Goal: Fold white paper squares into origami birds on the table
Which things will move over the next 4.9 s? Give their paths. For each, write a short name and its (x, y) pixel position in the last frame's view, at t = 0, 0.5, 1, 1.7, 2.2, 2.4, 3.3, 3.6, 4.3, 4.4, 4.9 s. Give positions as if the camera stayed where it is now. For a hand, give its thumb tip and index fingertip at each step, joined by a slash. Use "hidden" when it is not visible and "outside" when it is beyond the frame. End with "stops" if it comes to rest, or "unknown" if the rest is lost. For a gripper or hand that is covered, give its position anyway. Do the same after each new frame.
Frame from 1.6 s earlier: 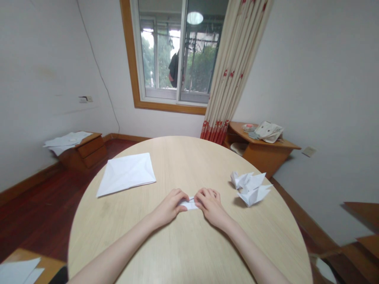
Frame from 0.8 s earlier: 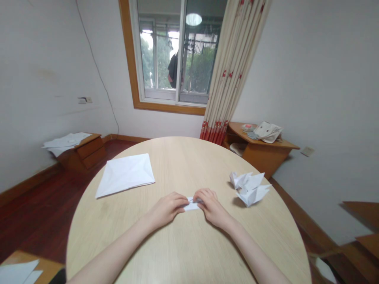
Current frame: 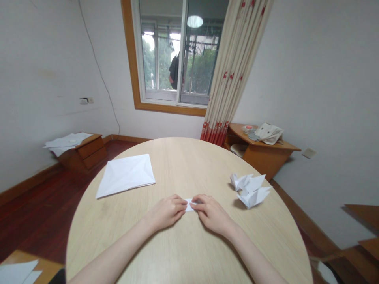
left hand: (185, 211)/(190, 212) (183, 209)/(188, 211) (187, 209)/(189, 212) (185, 205)/(186, 205) (185, 207)/(180, 205) (185, 207)/(181, 206) (179, 205)/(184, 207) (185, 211)/(183, 208) (182, 210)/(184, 205) stops
right hand: (199, 209)/(188, 210) (196, 211)/(189, 213) (196, 210)/(189, 213) (193, 204)/(191, 206) (194, 205)/(193, 203) (194, 205)/(193, 205) (192, 207)/(191, 211) (191, 209)/(191, 212) (190, 209)/(189, 210) (190, 209)/(189, 210) (193, 207)/(189, 210)

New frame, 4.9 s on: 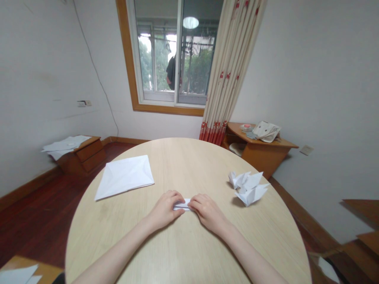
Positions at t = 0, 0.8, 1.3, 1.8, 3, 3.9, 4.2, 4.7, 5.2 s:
white folded paper bird: (185, 205) (185, 208) (184, 209) (185, 208) (186, 214) stops
left hand: (183, 209)/(185, 205) (182, 217)/(183, 199) (183, 216)/(182, 205) (179, 208)/(184, 203) (176, 213)/(183, 207) (183, 208)/(187, 202) (183, 207)/(185, 198) (182, 207)/(183, 190) (182, 207)/(182, 203)
right hand: (192, 207)/(189, 209) (195, 203)/(188, 203) (194, 208)/(186, 209) (192, 208)/(184, 210) (195, 213)/(187, 211) (193, 207)/(189, 207) (193, 206)/(190, 200) (192, 206)/(190, 195) (191, 206)/(186, 204)

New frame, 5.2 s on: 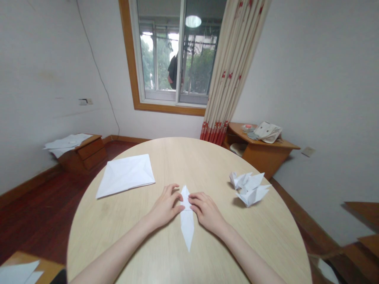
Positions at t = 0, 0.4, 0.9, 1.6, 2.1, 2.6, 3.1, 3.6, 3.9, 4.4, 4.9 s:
white folded paper bird: (187, 215) (187, 215) (187, 213) (188, 207) (192, 197) (191, 186) (187, 192) (187, 202) (189, 212) (188, 215) (188, 216)
left hand: (183, 207)/(182, 202) (185, 209)/(183, 204) (185, 205)/(183, 201) (184, 201)/(184, 200) (182, 198)/(191, 191) (179, 200)/(189, 191) (176, 202)/(188, 194) (180, 199)/(184, 200) (184, 202)/(184, 200) (184, 204)/(184, 205) (178, 216)/(184, 205)
right hand: (192, 206)/(187, 204) (191, 205)/(187, 204) (191, 203)/(195, 205) (192, 199)/(193, 202) (198, 195)/(196, 196) (201, 196)/(196, 195) (194, 202)/(188, 201) (193, 204)/(185, 204) (195, 204)/(185, 205) (195, 209)/(188, 214) (195, 212)/(190, 212)

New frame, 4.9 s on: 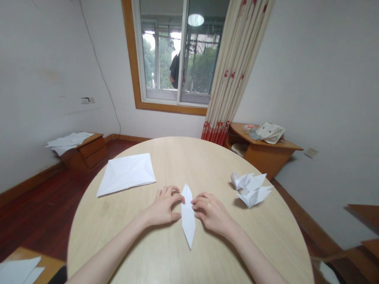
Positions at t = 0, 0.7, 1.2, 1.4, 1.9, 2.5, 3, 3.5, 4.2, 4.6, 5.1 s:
white folded paper bird: (188, 215) (188, 198) (187, 196) (187, 197) (187, 198) (187, 197) (189, 190) stops
left hand: (178, 215)/(184, 205) (184, 205)/(184, 204) (185, 203)/(182, 205) (183, 203)/(182, 198) (186, 209)/(185, 205) (186, 207)/(185, 209) (185, 203)/(188, 201) (186, 197)/(184, 194) (189, 203)/(189, 205) (189, 201)/(189, 202) (188, 199)/(185, 199)
right hand: (195, 212)/(190, 212) (195, 204)/(193, 209) (194, 202)/(194, 207) (193, 203)/(194, 206) (194, 203)/(193, 206) (194, 202)/(193, 205) (194, 197)/(194, 202) (194, 197)/(195, 201) (195, 198)/(195, 201) (193, 200)/(193, 203) (191, 201)/(190, 202)

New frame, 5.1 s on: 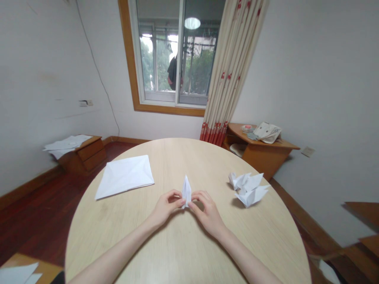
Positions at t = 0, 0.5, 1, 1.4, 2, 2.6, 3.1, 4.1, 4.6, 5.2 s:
white folded paper bird: (187, 193) (187, 194) (187, 193) (186, 194) (187, 198) (185, 203) (188, 210) (187, 206) (186, 196) (187, 193)
left hand: (187, 201)/(183, 201) (186, 200)/(184, 201) (183, 198)/(179, 184) (183, 198)/(177, 188) (182, 200)/(186, 201) (186, 203)/(189, 204) (188, 210)/(192, 212) (182, 201)/(176, 202) (177, 190)/(176, 192) (172, 186)/(170, 193)
right hand: (189, 202)/(189, 203) (186, 207)/(189, 204) (188, 206)/(189, 205) (190, 205)/(188, 194) (188, 210)/(186, 200) (187, 213)/(188, 205) (190, 207)/(188, 211) (193, 207)/(194, 209) (195, 195)/(194, 198) (202, 189)/(202, 195)

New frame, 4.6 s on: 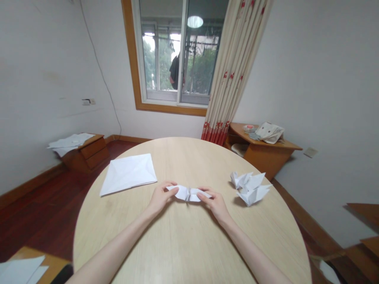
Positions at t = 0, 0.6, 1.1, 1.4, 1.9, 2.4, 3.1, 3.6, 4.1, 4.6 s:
white folded paper bird: (188, 194) (189, 191) (189, 193) (189, 194) (189, 196) (190, 194) (191, 198) stops
left hand: (180, 188)/(178, 190) (174, 184)/(172, 191) (175, 186)/(171, 189) (173, 187)/(173, 187) (173, 190)/(177, 197) (177, 185)/(177, 201) (181, 193)/(182, 191) (183, 199)/(189, 191) (182, 201)/(184, 200) (185, 199)/(184, 196)
right hand: (197, 193)/(196, 196) (204, 188)/(204, 194) (203, 189)/(205, 194) (204, 189)/(204, 188) (201, 194)/(199, 194) (200, 193)/(199, 196) stops

